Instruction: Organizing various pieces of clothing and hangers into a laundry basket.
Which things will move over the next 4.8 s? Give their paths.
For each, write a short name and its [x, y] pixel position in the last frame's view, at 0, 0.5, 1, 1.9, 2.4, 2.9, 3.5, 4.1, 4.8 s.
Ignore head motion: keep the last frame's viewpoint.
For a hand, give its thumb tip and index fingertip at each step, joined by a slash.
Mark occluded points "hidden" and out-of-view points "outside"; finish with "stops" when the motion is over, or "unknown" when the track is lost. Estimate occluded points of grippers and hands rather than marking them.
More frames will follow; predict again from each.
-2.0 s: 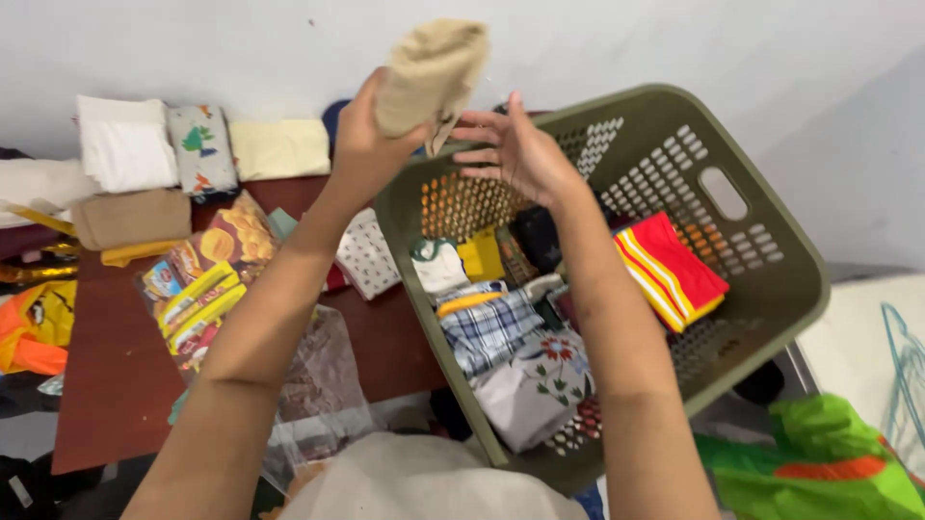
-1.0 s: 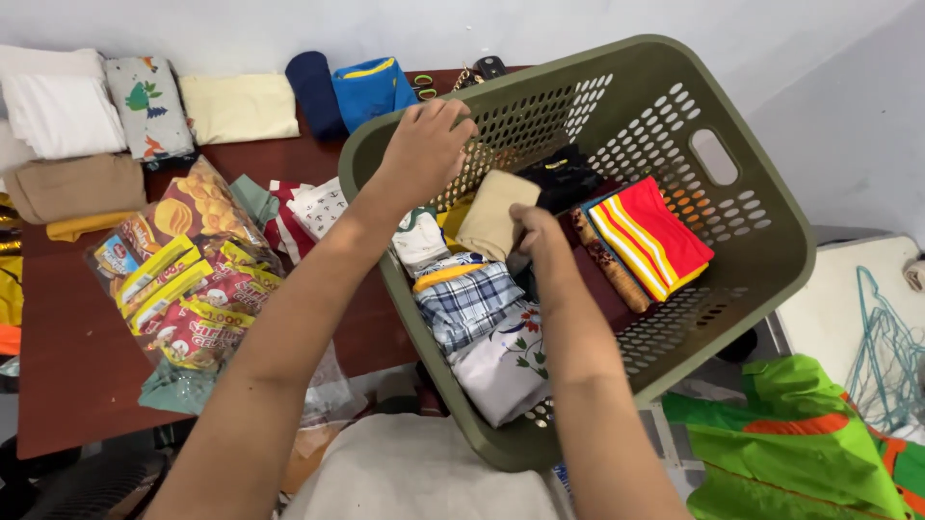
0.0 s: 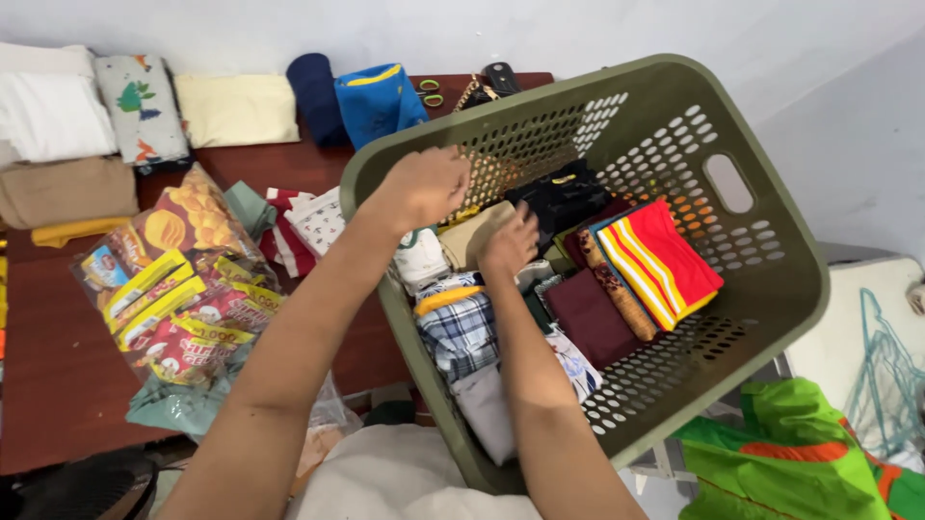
bright blue garment with yellow trim: [380, 103] [380, 103] [379, 115] [330, 73] [248, 57] outside [503, 127] [493, 146] [531, 171]
left hand: [460, 189]/[456, 186] [448, 121]/[446, 116] [364, 112]/[333, 90] [323, 66]/[305, 22] [248, 11]/outside outside [486, 74]/[479, 77] [506, 109]/[494, 115] [527, 73]/[525, 78]
right hand: [483, 234]/[512, 214] [447, 262]/[488, 217] [450, 267]/[493, 221] [450, 260]/[494, 214] [455, 262]/[499, 217] [449, 154]/[441, 171] [551, 110]/[526, 81] [516, 112]/[523, 89] [551, 169]/[535, 160]

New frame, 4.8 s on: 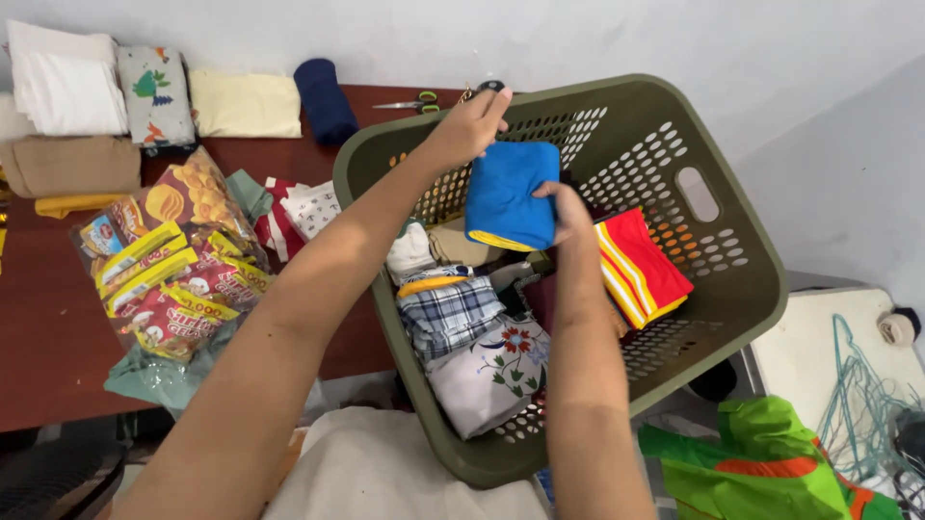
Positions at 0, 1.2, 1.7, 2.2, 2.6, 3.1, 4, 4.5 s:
bright blue garment with yellow trim: [513, 195] [479, 233] [486, 242] [472, 253] stops
rolled navy garment: [325, 100] [325, 100] [325, 100] [325, 100] [325, 100] [325, 100] [313, 84] [341, 18]
left hand: [509, 101]/[509, 106] [504, 119]/[492, 123] [525, 136]/[514, 132] [362, 123]/[370, 119] [317, 154]/[315, 158] [340, 133]/[311, 126] [323, 99]/[316, 102] [327, 74]/[348, 60]
right hand: [531, 193]/[518, 184] [462, 239]/[493, 203] [434, 263]/[464, 218] [447, 273]/[454, 234] [509, 320]/[503, 288] [555, 340]/[554, 312] [557, 349]/[557, 324] [548, 325]/[547, 302]

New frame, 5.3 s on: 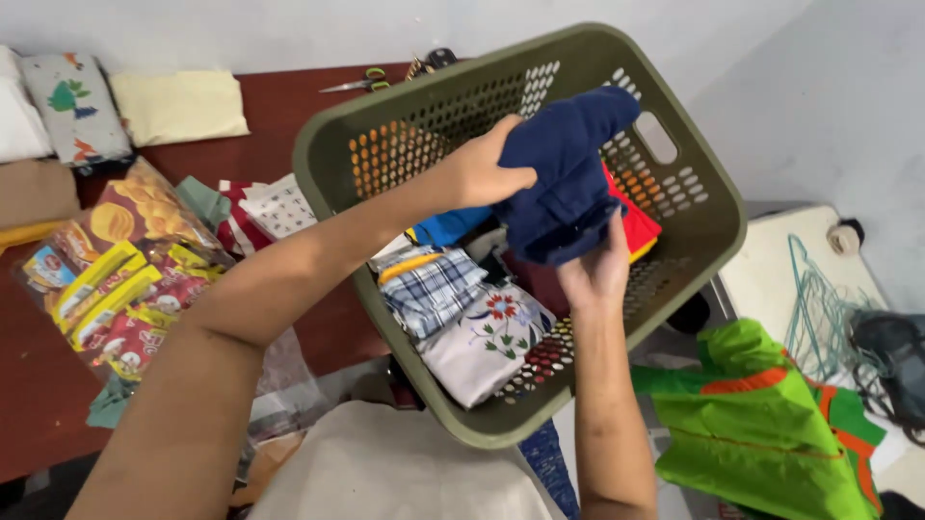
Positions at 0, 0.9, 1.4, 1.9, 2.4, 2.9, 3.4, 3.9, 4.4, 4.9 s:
rolled navy garment: [564, 173] [566, 184] [535, 149] [575, 188] [571, 192] [540, 207] [553, 211] [531, 295] [531, 294] [526, 274]
left hand: [533, 180]/[533, 132] [546, 180]/[554, 143] [495, 110]/[509, 104] [526, 200]/[546, 134] [543, 210]/[549, 156] [547, 226]/[545, 171] [549, 239]/[536, 173] [531, 228]/[504, 216] [532, 225]/[507, 210] [517, 192]/[486, 182]
right hand: [619, 205]/[583, 179] [549, 222]/[594, 218] [573, 238]/[560, 190] [610, 249]/[588, 189] [615, 239]/[592, 190] [626, 216]/[571, 179] [568, 208]/[574, 185] [538, 276]/[539, 254] [536, 350]/[494, 278] [525, 312]/[488, 257]

